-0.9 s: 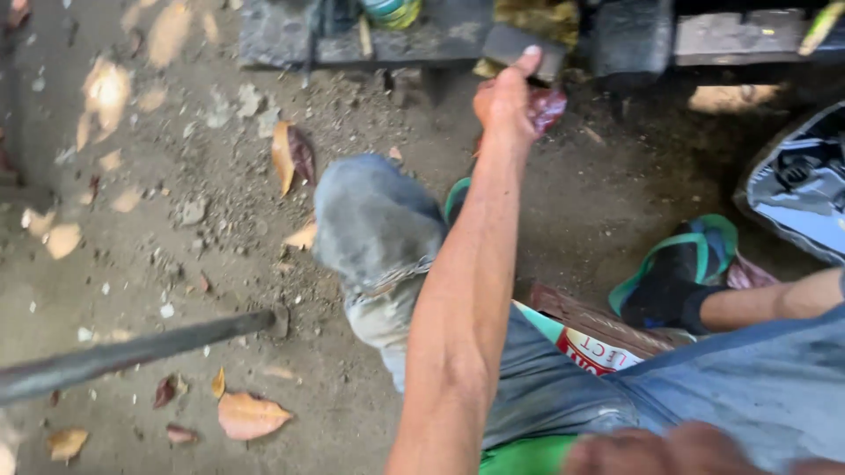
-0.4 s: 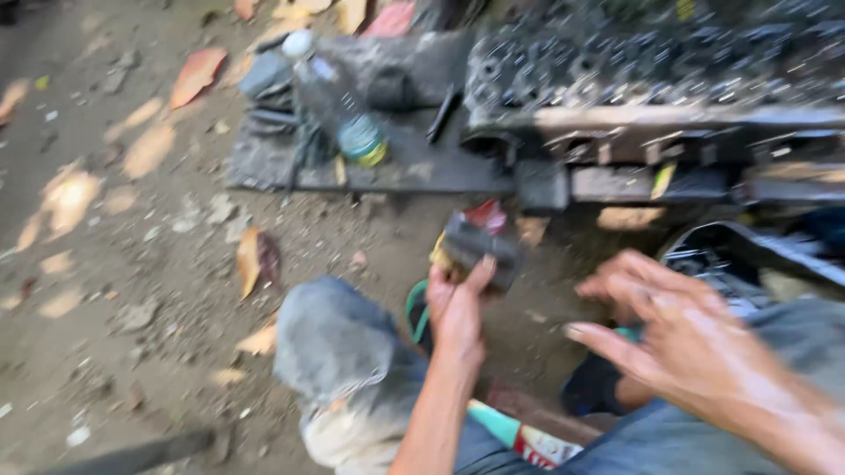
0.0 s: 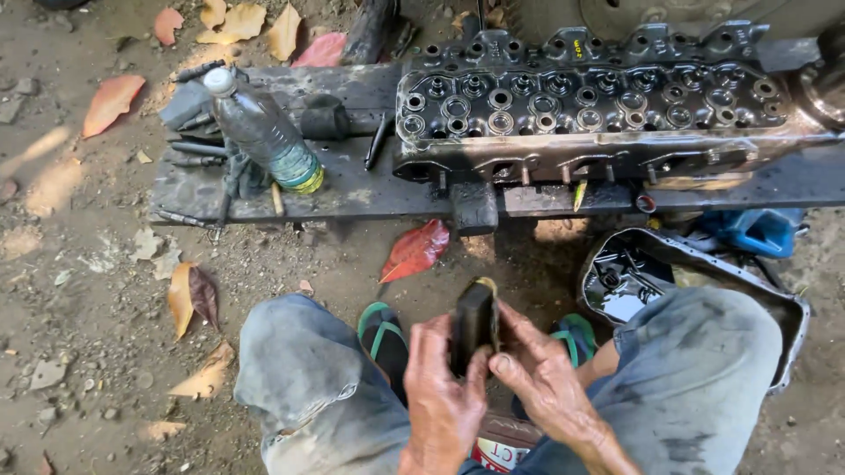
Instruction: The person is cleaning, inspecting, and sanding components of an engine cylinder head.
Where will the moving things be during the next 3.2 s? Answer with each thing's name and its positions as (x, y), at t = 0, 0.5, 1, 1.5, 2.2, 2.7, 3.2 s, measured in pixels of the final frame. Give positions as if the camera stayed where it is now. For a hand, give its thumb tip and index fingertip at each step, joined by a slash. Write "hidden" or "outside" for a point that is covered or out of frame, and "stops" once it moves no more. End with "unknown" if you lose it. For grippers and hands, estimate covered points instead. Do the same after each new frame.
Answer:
dark gray sandpaper-wrapped sanding block: (475, 329) (513, 353) (500, 335) (502, 338) (441, 337) (375, 263) (437, 225)
left hand: (488, 359)/(463, 321) (502, 356)/(467, 307) (507, 339)/(488, 293) (492, 337)/(489, 320) (441, 321)/(448, 309) (365, 215)/(392, 239) (425, 203)/(439, 220)
right hand: (490, 360)/(484, 307) (539, 340)/(512, 327) (513, 359)/(494, 342) (539, 321)/(515, 348) (473, 353)/(470, 345) (399, 222)/(407, 214) (327, 125)/(307, 106)

